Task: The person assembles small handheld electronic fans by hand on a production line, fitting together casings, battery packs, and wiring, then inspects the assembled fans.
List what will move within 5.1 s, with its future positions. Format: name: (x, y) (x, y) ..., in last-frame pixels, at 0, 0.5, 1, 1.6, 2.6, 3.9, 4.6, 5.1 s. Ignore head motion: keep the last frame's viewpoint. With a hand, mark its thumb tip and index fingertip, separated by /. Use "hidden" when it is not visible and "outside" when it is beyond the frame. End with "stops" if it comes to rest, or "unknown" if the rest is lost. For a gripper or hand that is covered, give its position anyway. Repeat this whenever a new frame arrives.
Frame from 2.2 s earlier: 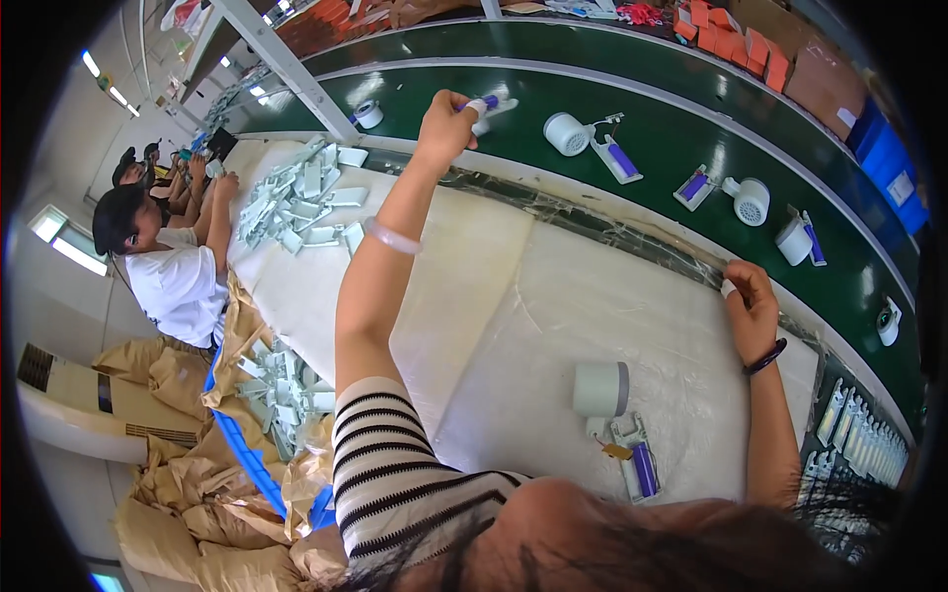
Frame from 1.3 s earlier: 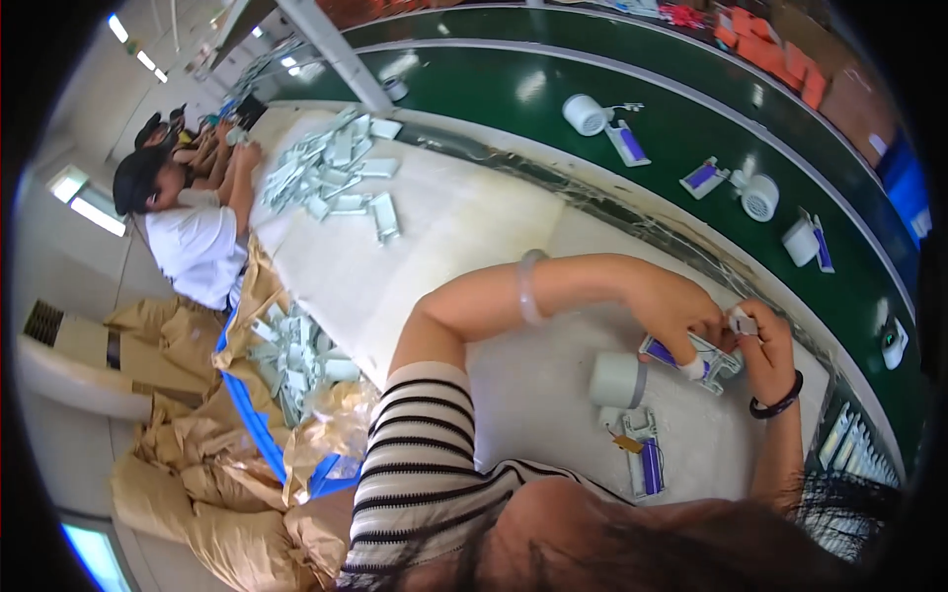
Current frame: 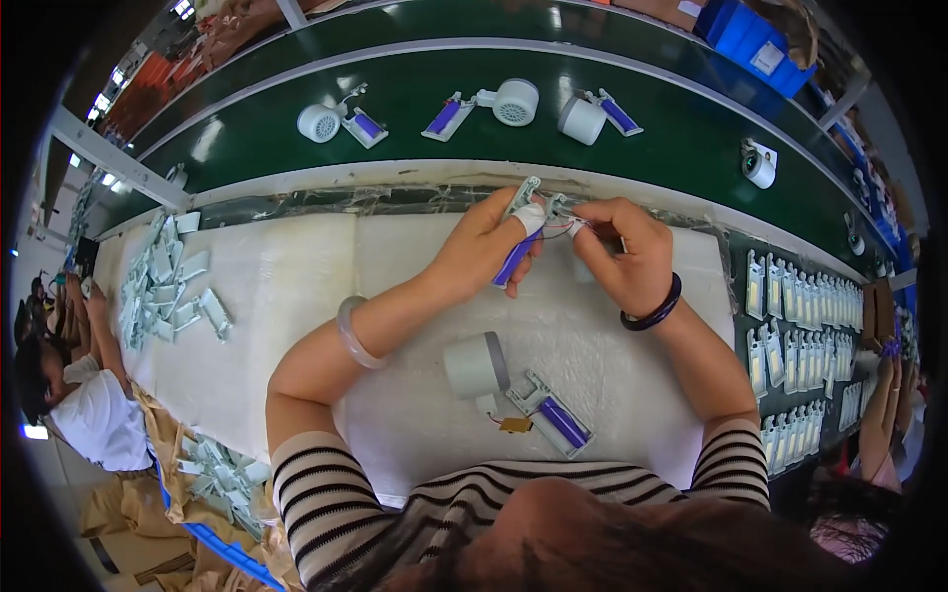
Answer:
mint fan with wired battery handle: (545, 240) (559, 242) (562, 249) (565, 251) (556, 255) (552, 199) (566, 199) (568, 202)
left hand: (532, 214)/(543, 209) (534, 240)/(544, 202) (539, 251)/(547, 206) (541, 261)/(548, 218) (553, 250)/(556, 223) (511, 180)/(504, 172) stops
right hand: (581, 232)/(583, 214) (577, 241)/(571, 222) (573, 245)/(568, 230) (571, 248)/(567, 231) (573, 252)/(568, 237) (564, 240)/(576, 181) stops

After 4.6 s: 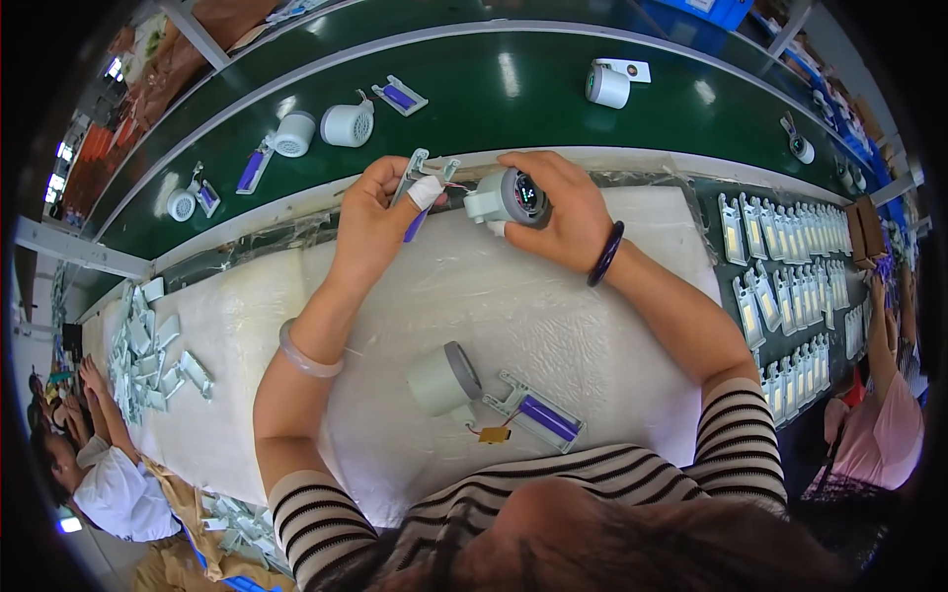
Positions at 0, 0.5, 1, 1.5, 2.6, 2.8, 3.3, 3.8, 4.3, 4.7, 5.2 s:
mint fan with wired battery handle: (477, 194) (482, 195) (451, 162) (358, 121) stops
mint fan with wired battery handle: (191, 201) (191, 201) (191, 201) (169, 218) (195, 203) (310, 199) (522, 224) (521, 215) (533, 213) (527, 223) (527, 223)
mint fan with wired battery handle: (369, 112) (369, 112) (369, 112) (369, 112) (369, 112) (369, 112) (282, 132) (284, 266) (379, 392) stops
mint fan with wired battery handle: (612, 83) (612, 83) (612, 83) (612, 83) (612, 83) (612, 83) (612, 83) (612, 83) (501, 73) (541, 71) (583, 241)
left hand: (433, 183)/(429, 171) (433, 182)/(432, 172) (409, 148)/(420, 151) (218, 199)/(196, 198) (188, 198)/(177, 182) (309, 231)/(306, 187) (280, 145)/(266, 119) (288, 288)/(285, 263) (454, 110)/(454, 58) (517, 98)/(492, 68) (475, 284)/(501, 194)
right hand: (512, 225)/(506, 161) (511, 224)/(508, 158) (531, 183)/(533, 113) (539, 193)/(515, 149) (529, 200)/(511, 160) (520, 222)/(494, 162) (503, 280)/(483, 260) (495, 270)/(479, 244) (507, 252)/(486, 227) (568, 107)/(542, 105) (507, 182)/(485, 204)

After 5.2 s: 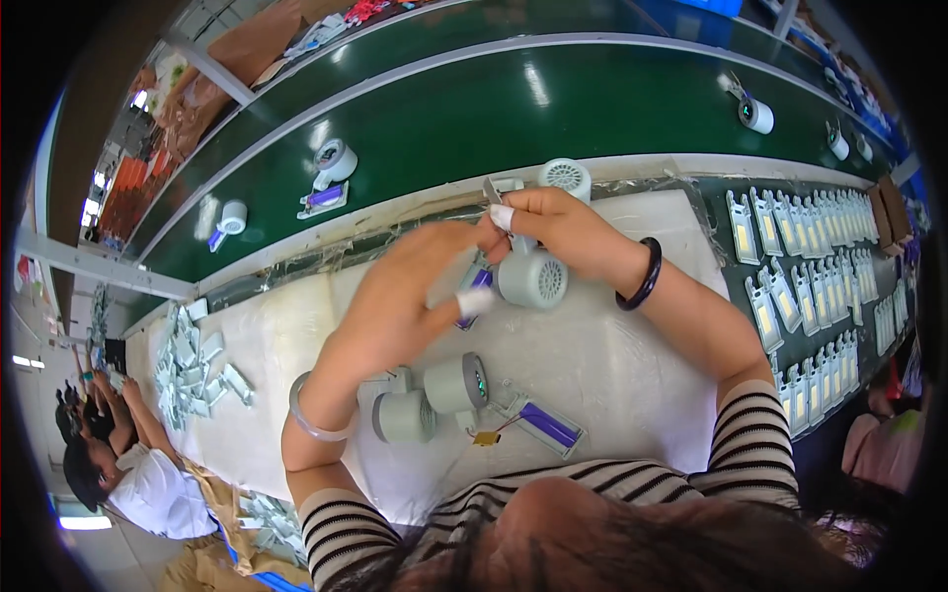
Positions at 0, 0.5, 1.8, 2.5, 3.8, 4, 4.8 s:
mint fan with wired battery handle: (518, 263) (480, 311) (440, 278) (444, 286) (451, 291) (453, 291) (432, 273)
left hand: (468, 303)/(483, 220) (467, 291)/(483, 240) (444, 243)/(447, 214) (470, 269)/(460, 223) (477, 275)/(477, 236) (478, 273)/(481, 235) (445, 243)/(462, 228)
right hand: (494, 207)/(479, 228) (495, 288)/(478, 305) (503, 251)/(488, 237) (500, 257)/(480, 245) (501, 261)/(481, 254) (500, 263)/(482, 257) (486, 282)/(477, 227)

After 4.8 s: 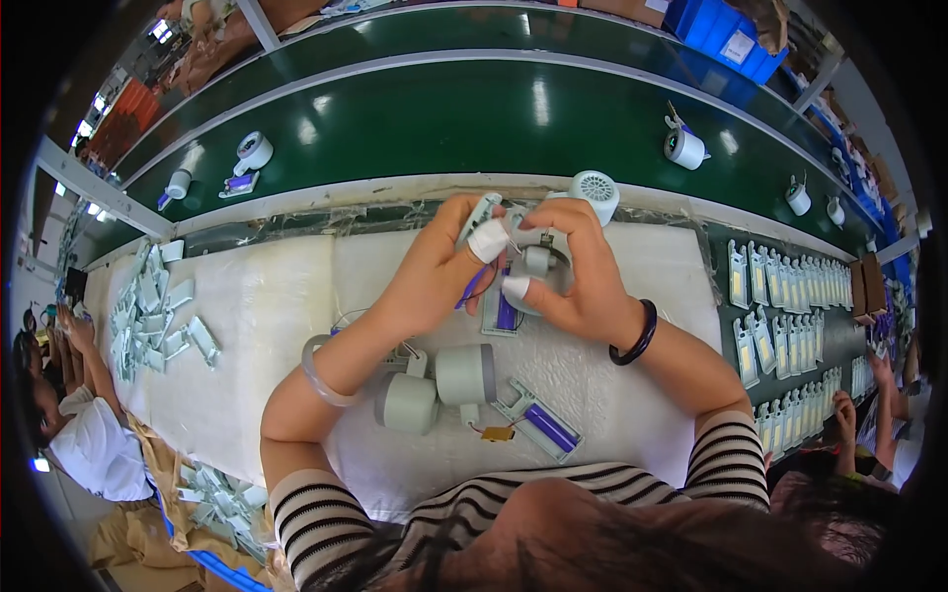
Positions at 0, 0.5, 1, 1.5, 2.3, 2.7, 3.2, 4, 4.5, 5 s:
mint fan with wired battery handle: (501, 249) (522, 253) (579, 200) (582, 202) (563, 210) (584, 209) (584, 209) (436, 169) (372, 101) (267, 131)
mint fan with wired battery handle: (683, 144) (683, 144) (683, 144) (683, 144) (683, 144) (683, 144) (683, 144) (683, 144) (565, 119) (508, 140)
left hand: (495, 226)/(507, 217) (479, 225)/(506, 212) (467, 206)/(464, 204) (467, 209)/(468, 209) (467, 212)/(467, 210) (473, 220)/(474, 212) (472, 221)/(473, 213) (387, 114)/(399, 122) (381, 128)/(376, 103) (467, 154)/(440, 107)
right hand: (521, 275)/(532, 218) (509, 305)/(503, 206) (551, 229)/(572, 151) (548, 233)/(567, 154) unknown

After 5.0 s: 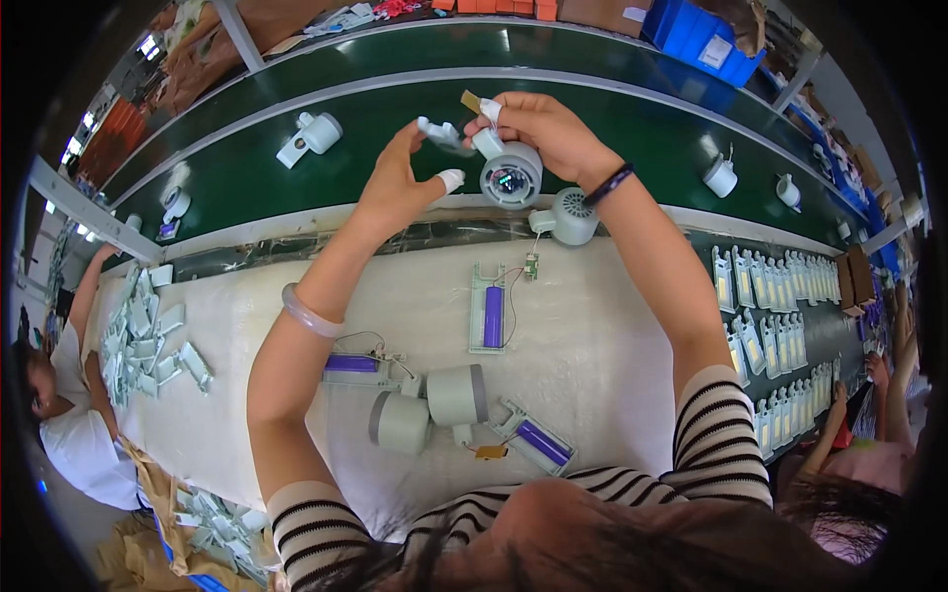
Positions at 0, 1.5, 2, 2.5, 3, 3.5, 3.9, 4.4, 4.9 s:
mint fan with wired battery handle: (489, 160) (444, 236) (441, 229) (455, 251) (455, 254) (454, 257) (456, 253) (453, 254) (425, 219)
left hand: (449, 174)/(421, 128) (435, 210)/(430, 170) (437, 216)/(447, 177) (455, 238)/(462, 189) (456, 246)/(467, 198) (461, 252)/(465, 204) (466, 234)/(470, 195) (464, 230)/(476, 200) (407, 190)/(435, 169)
right hand: (489, 113)/(476, 123) (489, 236)/(466, 217) (501, 212)/(491, 197) (497, 228)/(484, 214) (495, 231)/(485, 217) (496, 231)/(486, 220) (497, 227)/(485, 216) (495, 236)/(485, 227) (457, 255)/(453, 183)

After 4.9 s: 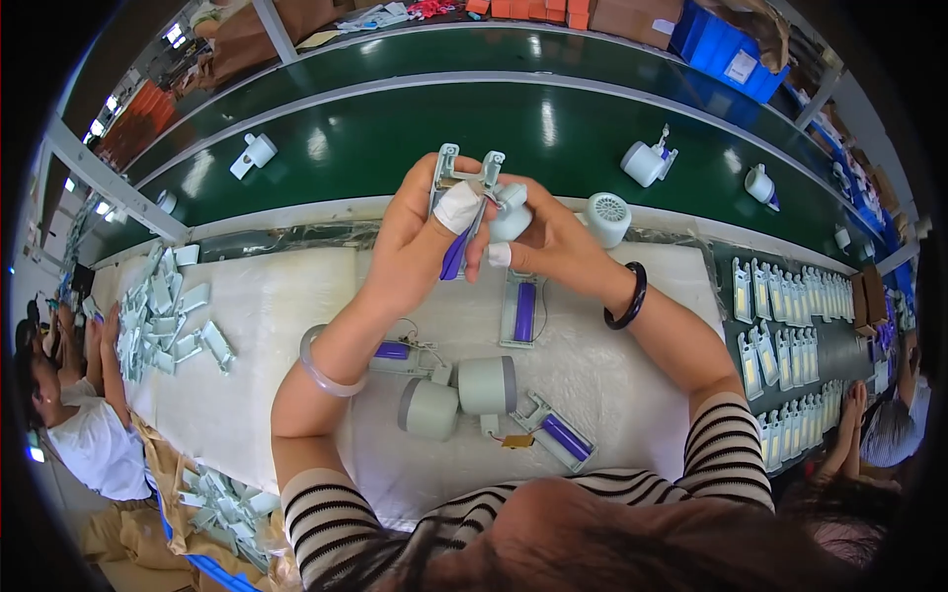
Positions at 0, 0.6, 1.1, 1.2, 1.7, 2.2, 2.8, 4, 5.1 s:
mint fan with wired battery handle: (483, 210) (501, 190) (499, 189) (492, 194) (508, 208) (505, 208) (397, 146) (351, 129) (351, 129)
mint fan with wired battery handle: (647, 161) (647, 161) (647, 161) (647, 161) (647, 161) (647, 161) (579, 150) (574, 200) (468, 244)
left hand: (457, 184)/(482, 168) (458, 178)/(459, 176) (463, 184)/(457, 171) (463, 181)/(455, 166) (470, 184)/(460, 165) (468, 181)/(459, 164) (395, 122)/(384, 102) (477, 209)/(472, 157) (443, 199)/(455, 169)
right hand: (496, 251)/(494, 183) (537, 214)/(539, 154) (538, 207)/(534, 159) (541, 198)/(528, 177) (550, 173)/(521, 206) (547, 171)/(519, 211) (612, 144)/(606, 135) (555, 164)/(545, 181) (494, 238)/(478, 239)

